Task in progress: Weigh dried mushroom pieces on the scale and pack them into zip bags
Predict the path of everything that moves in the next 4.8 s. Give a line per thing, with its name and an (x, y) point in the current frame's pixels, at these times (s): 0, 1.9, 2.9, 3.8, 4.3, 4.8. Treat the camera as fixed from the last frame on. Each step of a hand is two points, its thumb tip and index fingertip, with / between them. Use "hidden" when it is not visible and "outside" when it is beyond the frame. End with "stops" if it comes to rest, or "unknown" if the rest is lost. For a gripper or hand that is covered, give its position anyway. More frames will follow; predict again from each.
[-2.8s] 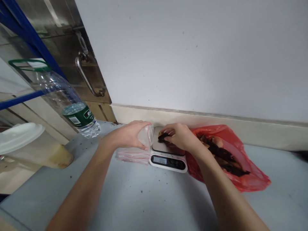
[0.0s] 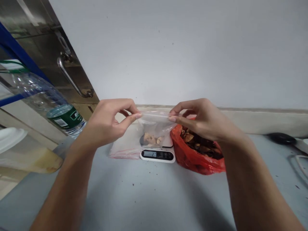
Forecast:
clear zip bag: (155, 131) (126, 120) (146, 121) (245, 149) (250, 164) (250, 164)
red plastic bag of dried mushrooms: (198, 148) (200, 149) (192, 150) (213, 146) (206, 141) (205, 143)
dark dried mushroom piece: (144, 140) (118, 130) (134, 127) hidden hidden hidden
left hand: (142, 114)/(135, 121) (122, 101)/(122, 106) (143, 108)/(138, 111) (205, 159)/(204, 161) (188, 158)/(189, 169) (188, 151)/(191, 155)
right hand: (167, 117)/(172, 125) (193, 134)/(178, 135) (162, 112)/(167, 127) (232, 163)/(219, 143) (223, 133)/(226, 133) (202, 158)/(194, 139)

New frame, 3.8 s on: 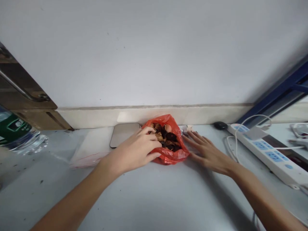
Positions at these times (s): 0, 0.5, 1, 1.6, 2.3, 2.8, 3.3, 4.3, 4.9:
clear zip bag: (193, 138) (191, 150) stops
round dried mushroom cap: hidden hidden hidden hidden (162, 127) (118, 135) (116, 138) stops
small oval dried mushroom piece: hidden hidden hidden hidden (159, 117) (121, 122) (124, 126) (118, 130) (118, 130)
left hand: (161, 152)/(162, 154) (150, 155)/(152, 164) (146, 148)/(150, 151) (129, 138)/(135, 140) (117, 136)/(122, 130) (100, 142)/(108, 131) (105, 144)/(112, 133) stops
right hand: (187, 151)/(179, 136) (178, 127)/(179, 127) (163, 152)/(159, 135) (163, 145)/(159, 136) (164, 122)/(160, 120) (126, 129)/(120, 127) (128, 133)/(122, 130) (123, 130)/(122, 128) (123, 115)/(125, 117)

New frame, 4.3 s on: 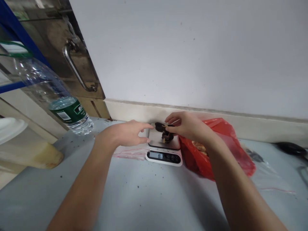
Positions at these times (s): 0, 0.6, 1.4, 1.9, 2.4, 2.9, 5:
flat dark dried mushroom piece: hidden (172, 116) (166, 126) (164, 122) (159, 138) stops
left hand: (148, 140)/(152, 128) (147, 141)/(151, 127) (147, 140)/(152, 127) (152, 136)/(154, 128) (151, 136)/(154, 127) (153, 137)/(155, 128) (128, 145)/(137, 141)
right hand: (166, 128)/(164, 126) (172, 113)/(173, 115) (166, 125)/(164, 125) (165, 126)/(164, 123) (173, 126)/(174, 120) (169, 128)/(169, 128) (213, 136)/(222, 141)

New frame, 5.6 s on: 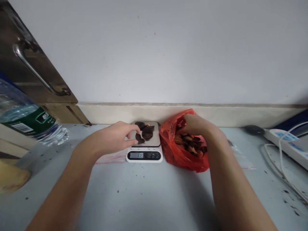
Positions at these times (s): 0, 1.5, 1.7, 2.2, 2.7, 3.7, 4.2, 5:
red plastic bag of dried mushrooms: (185, 142) (191, 148) stops
left hand: (135, 140)/(139, 136) (172, 160)/(180, 159) (172, 154)/(177, 157) (172, 168)/(168, 170) (159, 173)/(166, 171) (164, 168)/(167, 165) unknown
right hand: (181, 133)/(181, 130) (210, 153)/(208, 152) (209, 147)/(204, 145) (203, 162)/(202, 171) (206, 158)/(217, 162) (183, 147)/(173, 141) (194, 145)/(188, 150) (175, 151)/(179, 154)

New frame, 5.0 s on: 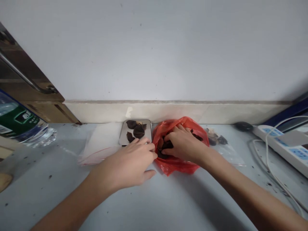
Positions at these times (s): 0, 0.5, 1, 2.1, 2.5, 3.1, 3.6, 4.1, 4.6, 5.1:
flat dark dried mushroom piece: (130, 137) (130, 137) hidden (129, 139) (118, 126) (111, 125) (113, 125) hidden hidden hidden
brown ridged dried mushroom piece: hidden hidden (168, 144) (143, 134) (139, 142) stops
right hand: (166, 149)/(171, 153) (174, 141)/(169, 147) (176, 141)/(174, 150) (149, 134)/(145, 140) (146, 138)/(143, 143) (152, 126)/(156, 135) (154, 128)/(157, 137) (166, 122)/(171, 130) (135, 130)/(137, 138) (117, 132)/(112, 134)

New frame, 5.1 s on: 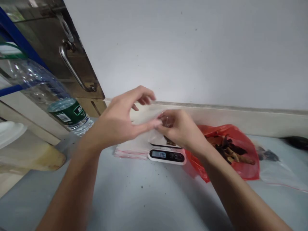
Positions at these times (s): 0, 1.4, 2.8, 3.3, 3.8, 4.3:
clear zip bag: (158, 130) (159, 126) (153, 131) (149, 134) (146, 131) (141, 132)
left hand: (153, 124)/(153, 105) (166, 142)/(156, 111) (161, 142)/(157, 126) (155, 143)/(152, 124) (154, 138)/(150, 121) (145, 136)/(140, 124)
right hand: (158, 129)/(154, 131) (159, 117)/(170, 125) (170, 133)/(156, 123) (181, 137)/(173, 138) (161, 124)/(156, 122) (166, 131)/(158, 131)

